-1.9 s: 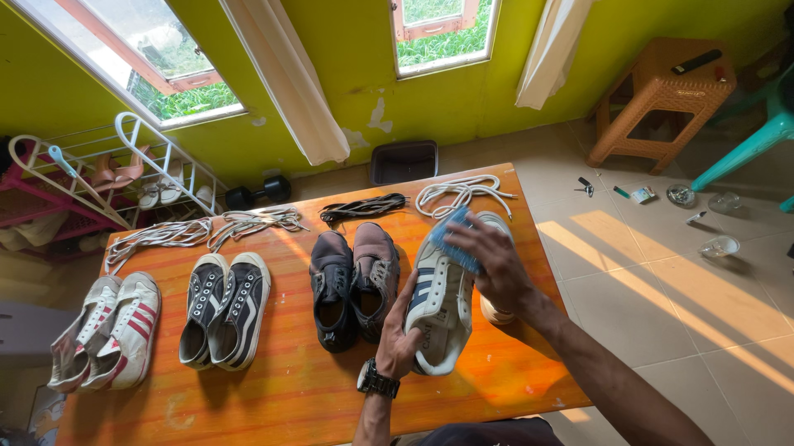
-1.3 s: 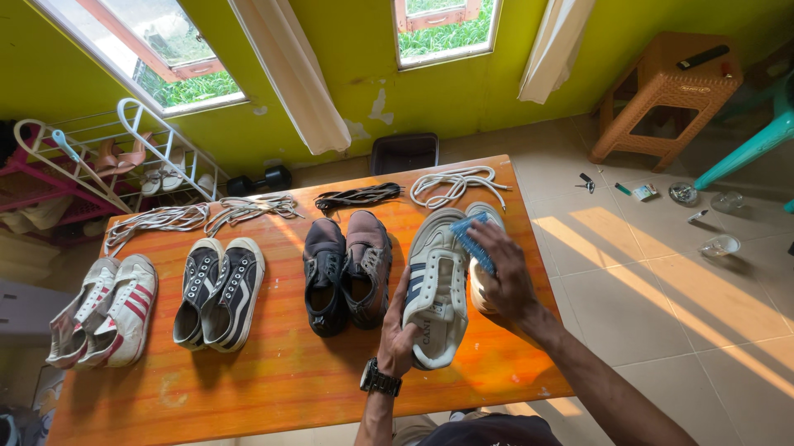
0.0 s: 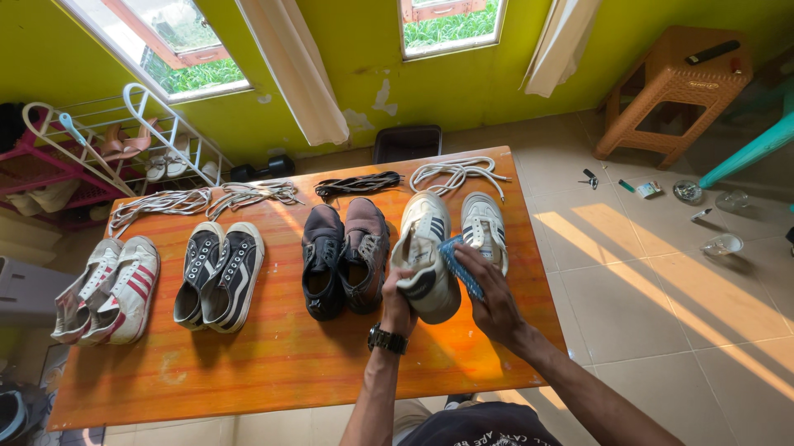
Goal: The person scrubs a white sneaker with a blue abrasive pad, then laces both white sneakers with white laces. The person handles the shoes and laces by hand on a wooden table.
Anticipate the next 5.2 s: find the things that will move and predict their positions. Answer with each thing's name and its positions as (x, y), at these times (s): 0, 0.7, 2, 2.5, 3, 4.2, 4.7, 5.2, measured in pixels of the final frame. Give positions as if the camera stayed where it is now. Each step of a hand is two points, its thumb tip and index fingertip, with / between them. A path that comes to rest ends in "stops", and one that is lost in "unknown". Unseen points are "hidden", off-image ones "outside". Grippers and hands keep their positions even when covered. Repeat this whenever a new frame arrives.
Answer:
white sneaker with navy stripes: (426, 258) (424, 248) (436, 247) (428, 258) (432, 265) (385, 284) (377, 273) (391, 281)
blue abrasive pad: (460, 266) (457, 269) (463, 280) (478, 241) (470, 246) (394, 261) (395, 237) (376, 263)
left hand: (405, 270)/(424, 267) (411, 244)/(419, 240) (402, 275)/(420, 265) (395, 287)/(413, 274) (407, 304)/(405, 243) (369, 321)/(351, 261) (363, 306)/(343, 257) (366, 316)/(375, 271)
right hand: (474, 291)/(460, 257) (464, 292)/(453, 268) (466, 298)/(454, 282) (487, 264)/(477, 235) (478, 276)/(467, 239) (413, 274)/(382, 256) (411, 261)/(387, 230) (384, 289)/(363, 264)

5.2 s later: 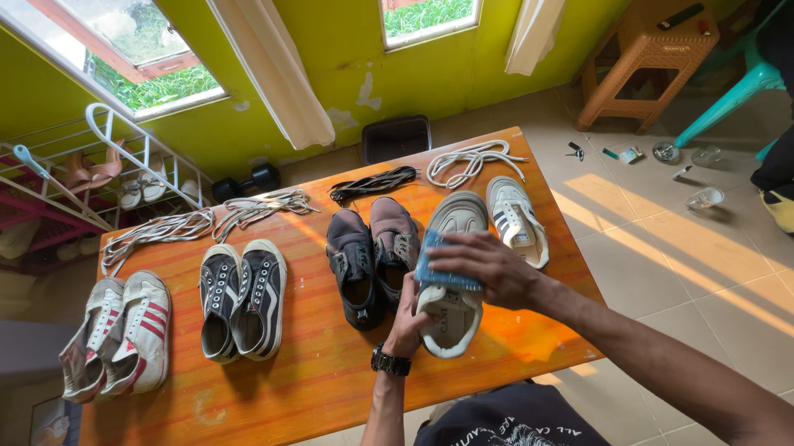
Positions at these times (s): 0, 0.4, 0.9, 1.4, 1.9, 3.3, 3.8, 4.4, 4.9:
white sneaker with navy stripes: (452, 278) (461, 273) (469, 268) (468, 256) (449, 215) (477, 268) (484, 271) (515, 273) (520, 317)
blue abrasive pad: (445, 261) (458, 233) (471, 232) (485, 231) (463, 266) (482, 226) (497, 241) (551, 261) (563, 303)
left hand: (435, 318)/(429, 271) (439, 315)/(436, 262) (426, 274)/(434, 243) (444, 258)/(437, 227) (429, 224)/(416, 194) (452, 275)/(448, 243) (452, 277)/(448, 248) (514, 307)/(487, 263) (520, 352)/(500, 308)
right hand: (455, 287)/(434, 264) (464, 268)/(446, 236) (484, 263)/(464, 231) (513, 252)/(483, 229) (487, 280)/(457, 269) (510, 246)/(482, 231) (520, 263)/(498, 240) (586, 276)/(567, 250) (586, 331)/(576, 290)

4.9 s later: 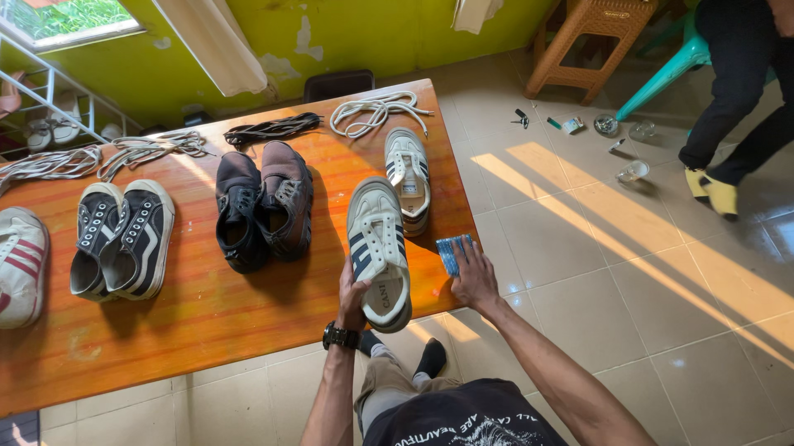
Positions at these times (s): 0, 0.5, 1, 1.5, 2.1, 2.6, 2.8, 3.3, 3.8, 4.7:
white sneaker with navy stripes: (378, 253) (376, 256) (369, 232) (363, 196) (362, 190) (373, 196) (382, 193) (374, 196) (367, 199) (352, 194)
white sneaker with navy stripes: (408, 178) (408, 178) (408, 178) (408, 178) (401, 150) (417, 176) (416, 175) (418, 180) stops
left hand: (367, 282)/(366, 245) (356, 285)/(350, 243) (341, 241)/(329, 214) (329, 212)/(319, 189) (342, 205)/(322, 186) (354, 210)/(345, 183) (368, 209)/(358, 181) (363, 210)/(352, 182) (354, 215)/(343, 186) (364, 169)/(343, 146)
right hand: (461, 277)/(456, 239) (406, 283)/(406, 247) (378, 239)/(381, 211) (367, 202)/(376, 177) (381, 175)/(386, 155) (432, 185)/(435, 160) (432, 187)/(433, 160) (437, 189)/(434, 164) (434, 185)/(430, 160) (444, 138)/(446, 136)

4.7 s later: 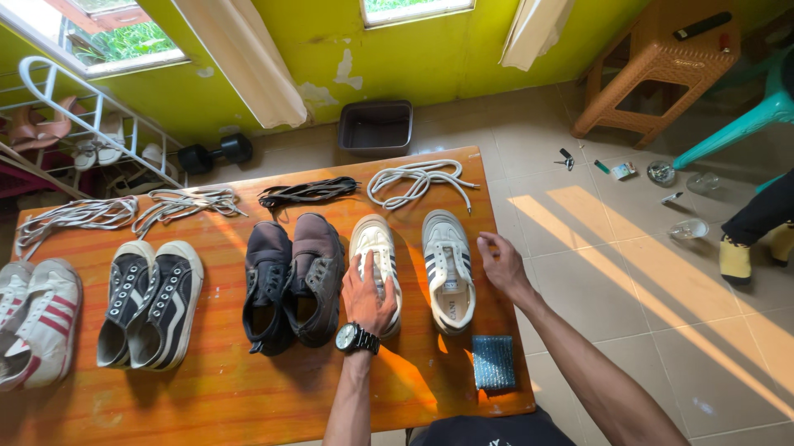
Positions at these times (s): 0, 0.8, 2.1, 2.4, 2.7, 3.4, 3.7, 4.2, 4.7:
white shoelace: (428, 181) (433, 180) (486, 173) (496, 178) (511, 197) (505, 253) (478, 222) (503, 214) (495, 195)
left hand: (390, 280)/(369, 252) (411, 270)/(397, 242) (347, 214)/(346, 207) (304, 223)/(304, 215) (256, 236)/(257, 229) (386, 226)/(386, 220) (476, 214)/(480, 207) (421, 233)/(418, 220) (433, 272)/(429, 262)
right hand: (480, 241)/(482, 232) (472, 198)/(479, 199) (629, 140)/(635, 141) (713, 141)/(716, 140) outside (625, 178)/(621, 173) (484, 238)/(492, 194) (521, 180)/(515, 175) (486, 207)/(489, 188)

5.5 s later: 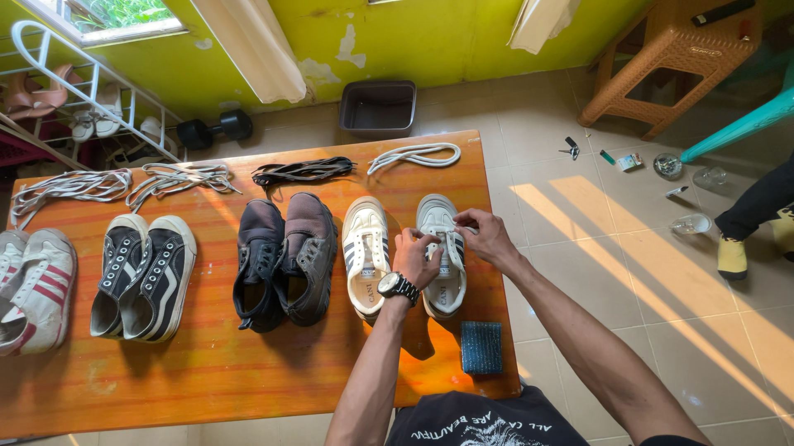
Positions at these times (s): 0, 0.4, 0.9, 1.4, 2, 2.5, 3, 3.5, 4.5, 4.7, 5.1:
white shoelace: (453, 232) (453, 231) (453, 232) (451, 234) (455, 235) (455, 238) (454, 232) (451, 234) (449, 227) (441, 228) (433, 230)
left hand: (441, 252)/(438, 242) (447, 247)/(443, 236) (449, 246)/(445, 234) (449, 244)/(444, 232) (447, 238)/(443, 234) (446, 239)/(444, 233) (446, 233)/(443, 235) (445, 234)/(443, 233) (437, 232)/(437, 226) (431, 233)/(431, 225) (420, 239)/(417, 232)
right hand: (456, 228)/(456, 219) (463, 228)/(459, 219) (459, 221)/(456, 215) (452, 228)/(456, 220) (454, 237)/(453, 225) (458, 253)/(455, 224) (460, 242)/(455, 220) (452, 231)/(455, 220) (452, 241)/(441, 218) stops

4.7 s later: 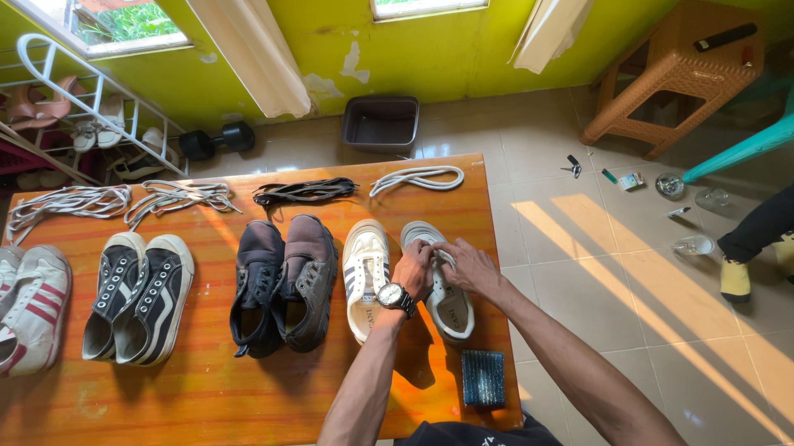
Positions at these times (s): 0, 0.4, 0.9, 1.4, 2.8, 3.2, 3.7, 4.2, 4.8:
white shoelace: (442, 255) (434, 257) (435, 258) (423, 256) (441, 267) (425, 247) (464, 251) (456, 255) (447, 265)
left hand: (432, 261)/(432, 252) (420, 266)/(418, 259) (424, 261)/(424, 258) (380, 250)/(380, 251) (406, 270)/(407, 264) (357, 256)/(357, 250) (449, 299)/(419, 269) (424, 289)/(410, 264) (421, 284)/(404, 265)
right hand: (447, 267)/(435, 245) (448, 269)/(438, 245) (435, 271)/(434, 245) (438, 267)/(436, 247) (400, 299)/(391, 245) (460, 236)/(452, 249) (490, 214)/(474, 212) (469, 248)/(458, 231) (437, 270)/(427, 265)

